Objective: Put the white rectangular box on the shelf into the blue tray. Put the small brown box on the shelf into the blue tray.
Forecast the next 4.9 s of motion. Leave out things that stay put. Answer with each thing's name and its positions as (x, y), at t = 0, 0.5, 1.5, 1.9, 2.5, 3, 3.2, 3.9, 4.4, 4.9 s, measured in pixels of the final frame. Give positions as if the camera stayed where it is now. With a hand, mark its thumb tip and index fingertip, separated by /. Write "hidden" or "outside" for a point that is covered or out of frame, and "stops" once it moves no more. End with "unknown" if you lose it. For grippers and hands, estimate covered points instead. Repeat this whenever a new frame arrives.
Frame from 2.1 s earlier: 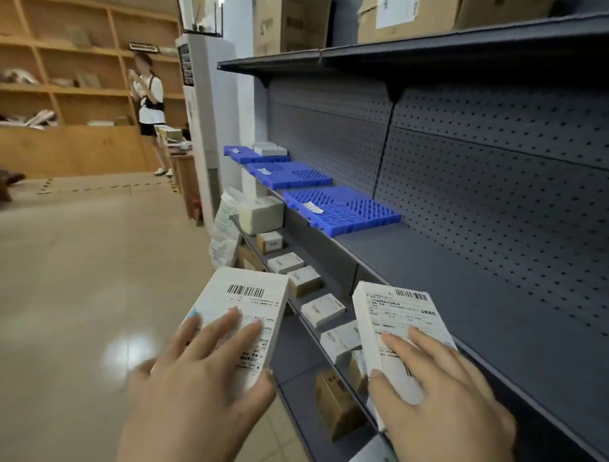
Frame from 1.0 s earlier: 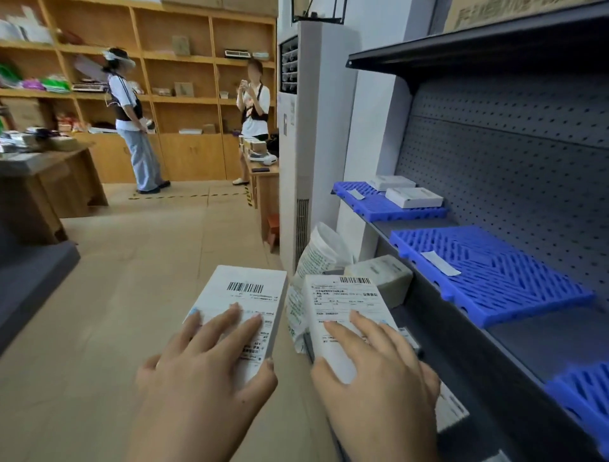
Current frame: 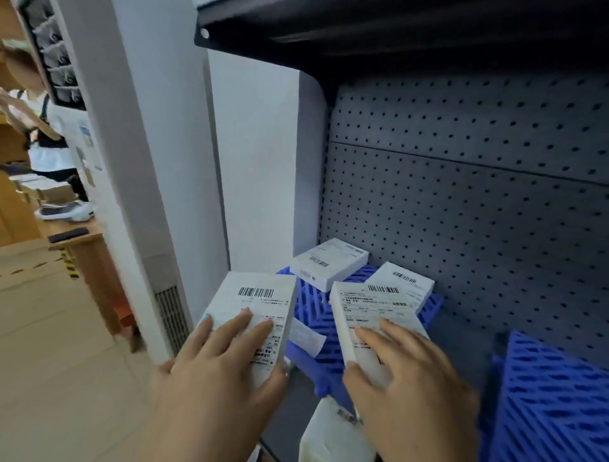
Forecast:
white rectangular box: (249, 324) (296, 234) (336, 244) (331, 248) stops
white rectangular box: (376, 329) (385, 278) (401, 273) stops
left hand: (291, 369)/(283, 319) (296, 243)/(317, 222) (348, 262)/(349, 260) (327, 226)/(348, 221) (361, 327)/(399, 313) unknown
right hand: (339, 355)/(349, 311) (340, 260)/(362, 247) (358, 247)/(385, 242) (347, 232)/(382, 233) (390, 362)/(437, 356) unknown

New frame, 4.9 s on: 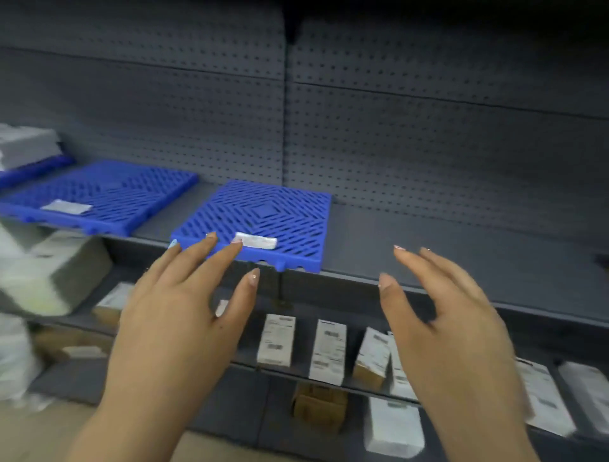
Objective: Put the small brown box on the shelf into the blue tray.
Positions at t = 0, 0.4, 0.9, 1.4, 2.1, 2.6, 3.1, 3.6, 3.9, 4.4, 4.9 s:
white rectangular box: (223, 309) (223, 309) (223, 309) (223, 309) (223, 309) (223, 309) (223, 309) (177, 319) (162, 325) (94, 335) outside
white rectangular box with green mark: (328, 351) (328, 351) (328, 351) (328, 351) (328, 351) (328, 351) (328, 351) (274, 335) (253, 341) (155, 342) outside
left hand: (251, 277)/(237, 246) outside outside (115, 313)/(123, 293) (175, 338)/(179, 321) (190, 333)/(185, 318) (190, 333)/(185, 314) (183, 333)/(184, 313) (161, 339)/(166, 317) (47, 358)/(64, 322) outside
right hand: (384, 279)/(386, 240) (147, 272)/(179, 234) (99, 264)/(135, 232) (173, 305)/(195, 291) (219, 346)/(233, 334) (239, 342)/(256, 333) (245, 339)/(253, 327) (245, 344)/(252, 330) (220, 352)/(231, 336) (109, 373)/(138, 341) outside

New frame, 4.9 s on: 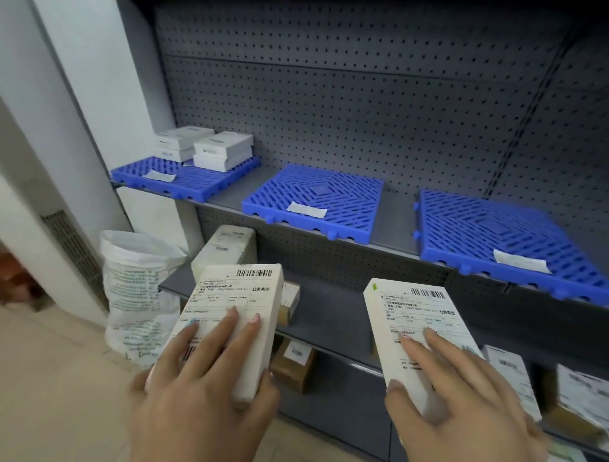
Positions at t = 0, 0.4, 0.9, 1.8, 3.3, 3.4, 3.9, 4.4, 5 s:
white rectangular box: (228, 324) (118, 231) (90, 151) (163, 116) hidden hidden hidden hidden hidden
white rectangular box with green mark: (419, 338) (286, 247) (204, 165) (215, 132) (226, 134) stops
left hand: (269, 377)/(263, 320) (140, 266)/(146, 226) (104, 171)/(112, 148) (170, 132)/(180, 125) unknown
right hand: (389, 394)/(391, 346) (225, 264)/(228, 244) (153, 159)/(167, 145) (177, 120)/(193, 113) (188, 146)/(190, 153) (189, 174)/(205, 181) outside unknown

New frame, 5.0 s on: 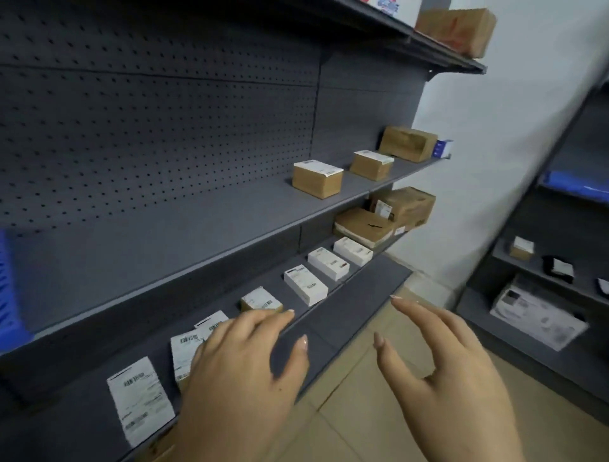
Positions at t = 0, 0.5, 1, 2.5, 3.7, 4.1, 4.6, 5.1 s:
small brown box with white label: (371, 165) (371, 165) (371, 165) (338, 166) outside hidden hidden outside
left hand: (303, 344)/(298, 321) (377, 218)/(355, 214) (366, 159)/(349, 154) (351, 169)/(332, 164) unknown
right hand: (374, 343)/(382, 302) (435, 218)/(434, 199) (410, 163)/(409, 150) (354, 172)/(343, 155) unknown

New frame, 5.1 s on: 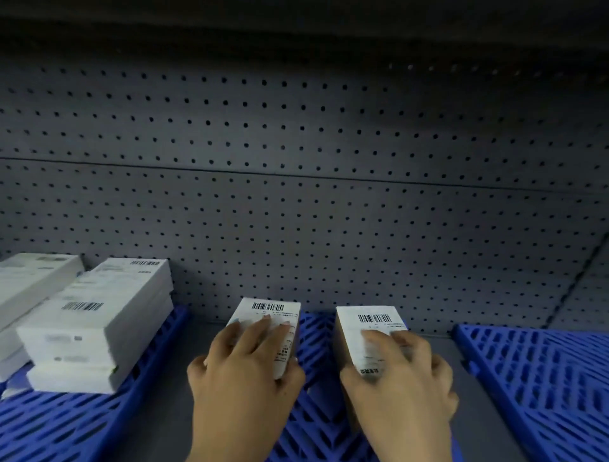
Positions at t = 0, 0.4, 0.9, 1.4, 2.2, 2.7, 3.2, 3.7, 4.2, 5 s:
small brown box with white label: (266, 333) (276, 311) (275, 309) (270, 325) stops
small brown box with white label: (369, 348) (363, 321) (371, 315) (368, 331) stops
left hand: (297, 371)/(290, 338) (315, 344)/(296, 318) (318, 329)/(300, 303) (288, 326)/(265, 280) unknown
right hand: (341, 357)/(364, 322) (334, 319)/(360, 295) (342, 306)/(364, 293) (340, 305)/(366, 277) unknown

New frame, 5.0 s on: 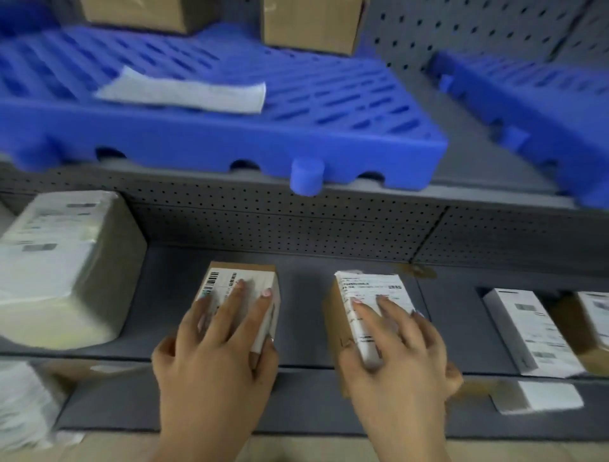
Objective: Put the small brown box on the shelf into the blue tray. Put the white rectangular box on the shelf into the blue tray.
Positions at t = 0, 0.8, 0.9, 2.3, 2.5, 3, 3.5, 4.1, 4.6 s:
small brown box with wraparound label: (238, 310) hidden hidden outside outside outside outside stops
small brown box with white label: (369, 319) hidden hidden outside outside outside outside stops

